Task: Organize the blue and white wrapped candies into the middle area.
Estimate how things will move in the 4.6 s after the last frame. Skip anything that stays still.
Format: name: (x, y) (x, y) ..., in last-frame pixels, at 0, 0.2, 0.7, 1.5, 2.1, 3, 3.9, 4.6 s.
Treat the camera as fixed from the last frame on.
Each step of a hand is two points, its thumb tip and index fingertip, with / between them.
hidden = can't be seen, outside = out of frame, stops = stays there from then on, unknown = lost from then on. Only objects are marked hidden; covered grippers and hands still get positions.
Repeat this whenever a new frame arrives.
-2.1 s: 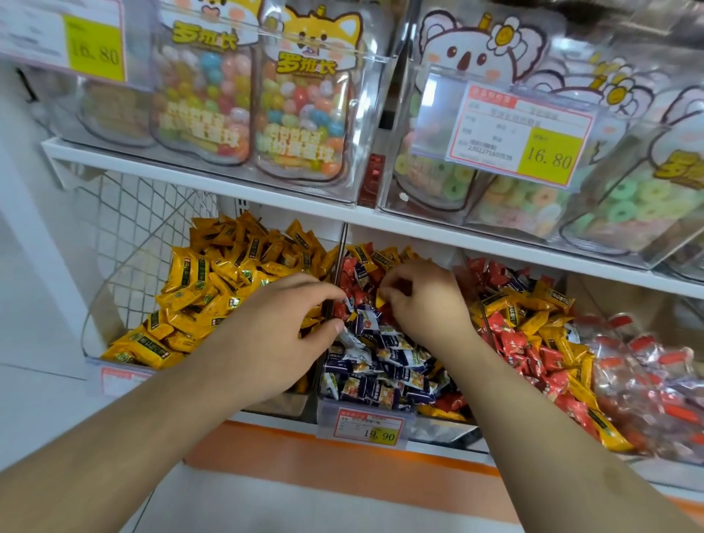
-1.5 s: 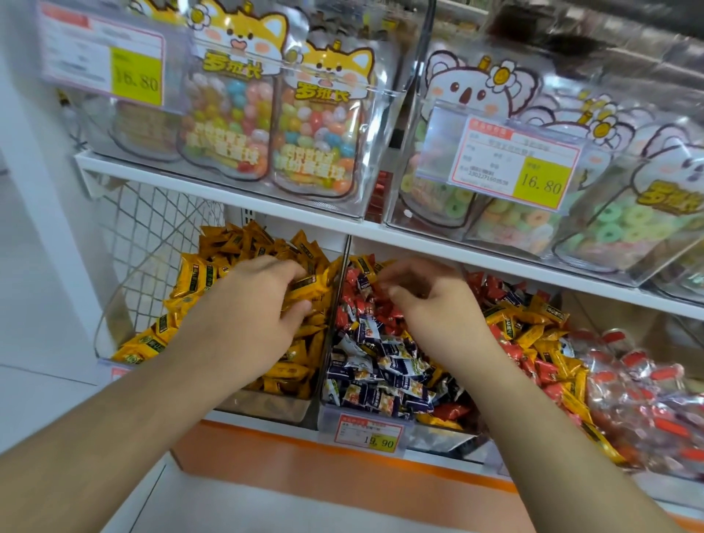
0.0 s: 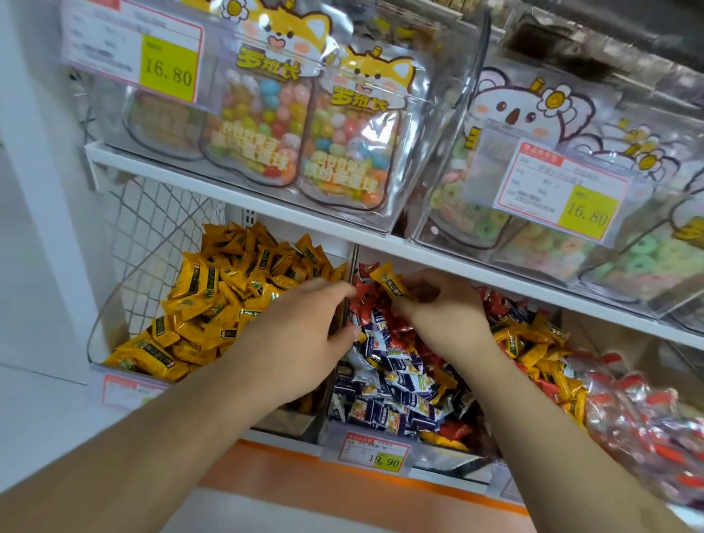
yellow wrapped candy: (388, 281) (354, 299) hidden hidden hidden hidden hidden hidden
bunch of yellow wrapped candies: hidden hidden (400, 290) (373, 305) (336, 295) hidden hidden hidden
red wrapped candy: hidden hidden hidden hidden (323, 372) (287, 406) (533, 347) hidden
left hand: (366, 320)/(360, 275) (367, 315)/(369, 257) (350, 317)/(353, 280) (375, 307)/(361, 274) (329, 300)/(328, 291) (288, 388)/(298, 384) (398, 336)/(413, 329) (454, 336)/(454, 296)
right hand: (395, 300)/(398, 285) (368, 323)/(368, 298) (385, 300)/(400, 274) (370, 323)/(375, 285) (358, 304)/(343, 275) (354, 321)/(339, 307) (521, 344)/(523, 339) (534, 343)/(518, 335)

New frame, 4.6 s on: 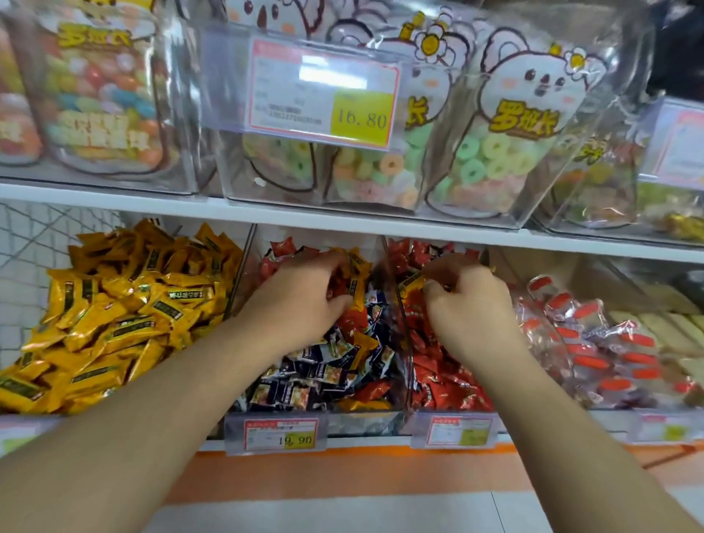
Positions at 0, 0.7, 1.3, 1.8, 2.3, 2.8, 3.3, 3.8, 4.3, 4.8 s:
yellow wrapped candy: (357, 290) (354, 273) (326, 261) (107, 262) hidden hidden hidden hidden hidden hidden
yellow wrapped candy: hidden hidden (407, 295) (230, 297) hidden hidden hidden hidden hidden hidden
yellow wrapped candy: hidden hidden hidden hidden hidden (351, 277) (362, 263) (143, 272) hidden hidden
left hand: (357, 296)/(354, 254) (367, 290)/(364, 275) (353, 279)/(344, 262) (144, 264)/(133, 259) (182, 278)/(174, 244) (351, 275)/(347, 261) (356, 271)/(356, 274) (173, 281)/(154, 254) (257, 312)/(260, 273) (265, 321)/(266, 291)
right hand: (438, 284)/(423, 280) (442, 294)/(430, 284) (382, 296)/(375, 266) (221, 302)/(235, 312) (281, 280)/(267, 266) (401, 297)/(382, 275) (400, 299)/(389, 272) (381, 308)/(370, 283) (341, 316)/(316, 308) (339, 318)/(331, 323)

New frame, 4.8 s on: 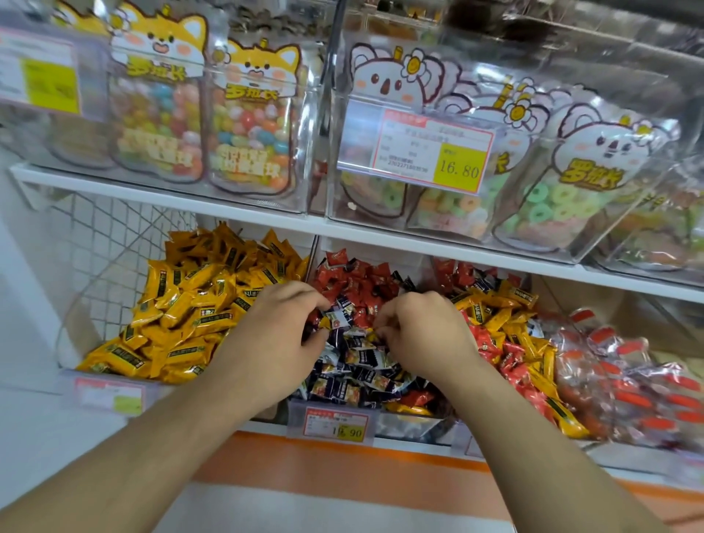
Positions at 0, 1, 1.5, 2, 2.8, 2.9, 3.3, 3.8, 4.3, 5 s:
yellow wrapped candy: hidden hidden (327, 327) (327, 327) (309, 294) (282, 281) hidden hidden hidden hidden
yellow wrapped candy: hidden hidden hidden hidden hidden hidden hidden (362, 339) (342, 300) hidden
left hand: (331, 323)/(332, 296) (263, 294)/(259, 255) (318, 326)/(325, 299) (318, 326)/(325, 305) (327, 315)/(326, 276) (288, 294)/(295, 264) (327, 321)/(333, 279) (326, 322)/(334, 297) (341, 322)/(333, 269) (357, 331)/(371, 300)
right hand: (389, 327)/(382, 331) (388, 300)/(367, 296) (356, 347)/(344, 337) (351, 323)/(336, 305) (331, 289)/(340, 285) (345, 285)/(345, 281) (376, 334)/(369, 324) (382, 332)/(375, 340) (370, 292)/(366, 294) (419, 300)/(403, 298)

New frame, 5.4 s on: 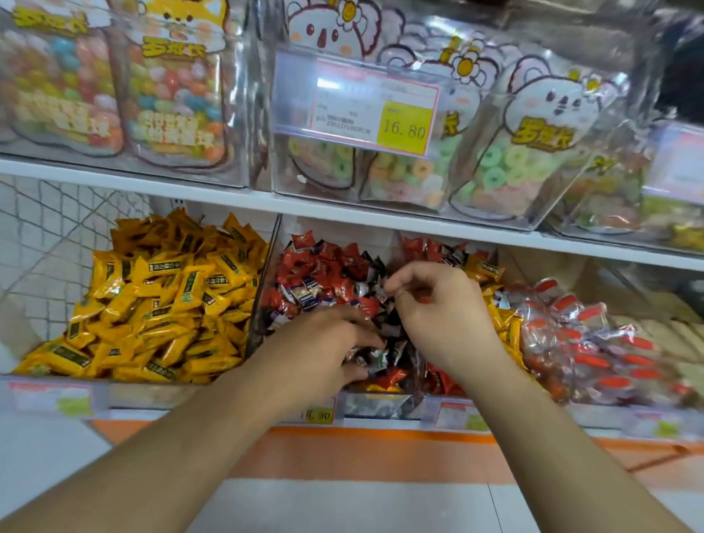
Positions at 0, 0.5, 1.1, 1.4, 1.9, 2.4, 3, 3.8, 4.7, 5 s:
yellow wrapped candy: hidden hidden (340, 357) (342, 353) (294, 276) hidden hidden hidden hidden hidden
left hand: (373, 364)/(392, 333) (339, 324)/(346, 309) (343, 352)/(352, 328) (346, 353)/(349, 336) (302, 280)/(307, 265) (310, 312)/(324, 281) (312, 337)/(316, 325) (213, 257)/(201, 222) (356, 316)/(359, 314) (374, 330)/(379, 312)
right hand: (404, 290)/(388, 291) (422, 291)/(406, 293) (420, 298)/(401, 300) (413, 300)/(396, 303) (378, 299)/(367, 294) (351, 325)/(325, 317) (337, 326)/(325, 321) (374, 274)/(357, 265) (422, 292)/(402, 281) (422, 292)/(402, 280)

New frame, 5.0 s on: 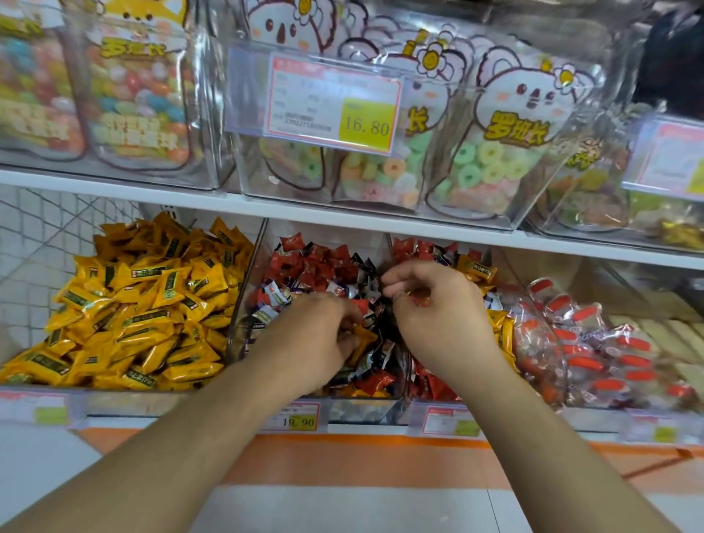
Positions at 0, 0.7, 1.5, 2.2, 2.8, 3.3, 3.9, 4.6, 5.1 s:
yellow wrapped candy: (361, 342) (298, 282) hidden hidden hidden hidden hidden hidden hidden
yellow wrapped candy: (357, 392) (357, 392) (357, 392) (357, 392) (368, 387) (180, 265) hidden hidden hidden
left hand: (359, 334)/(365, 315) (312, 281)/(296, 265) (387, 374)/(379, 367) (367, 366)/(373, 366) (365, 389)/(377, 368) (207, 274)/(193, 239) (285, 351)/(299, 323) (287, 361)/(298, 329) (285, 359)/(296, 328)
right hand: (407, 294)/(386, 282) (381, 294)/(363, 289) (390, 292)/(372, 291) (404, 289)/(383, 288) (394, 295)/(378, 296) (353, 303)/(336, 301) (323, 350)/(302, 351) (319, 378)/(306, 372) (340, 366)/(325, 378)

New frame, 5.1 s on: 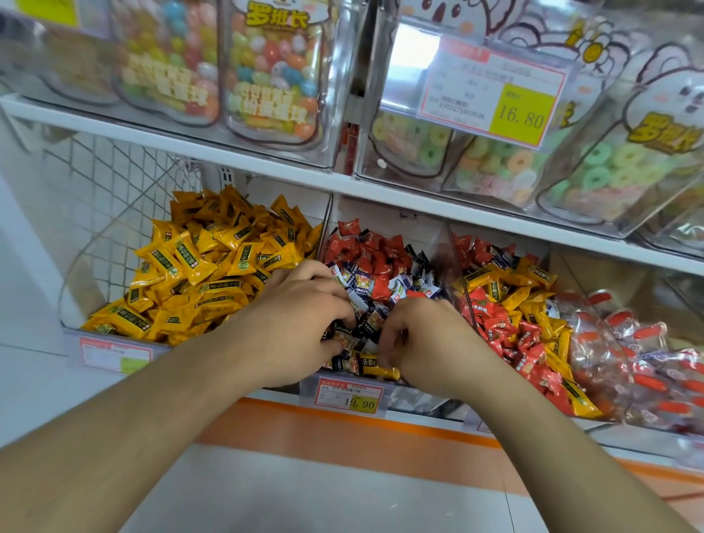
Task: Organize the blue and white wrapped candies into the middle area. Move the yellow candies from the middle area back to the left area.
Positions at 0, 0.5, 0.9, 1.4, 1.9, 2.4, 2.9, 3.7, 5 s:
yellow wrapped candy: (377, 368) (379, 318) (243, 243) (227, 240) (227, 240) (227, 240) (227, 240) hidden hidden
left hand: (353, 341)/(362, 312) (384, 329)/(391, 289) (265, 255)/(256, 208) (337, 301)/(343, 254) (332, 300)/(342, 267) (339, 312)/(352, 283) (338, 308)/(349, 286) (267, 258)/(261, 218) (446, 317)/(461, 286)
right hand: (400, 355)/(389, 364) (399, 310)/(398, 314) (425, 303)/(408, 294) (336, 345)/(328, 298) (394, 322)/(372, 291) (368, 343)/(358, 321) (359, 349)/(358, 335) (376, 306)/(370, 300) (517, 279)/(525, 275)

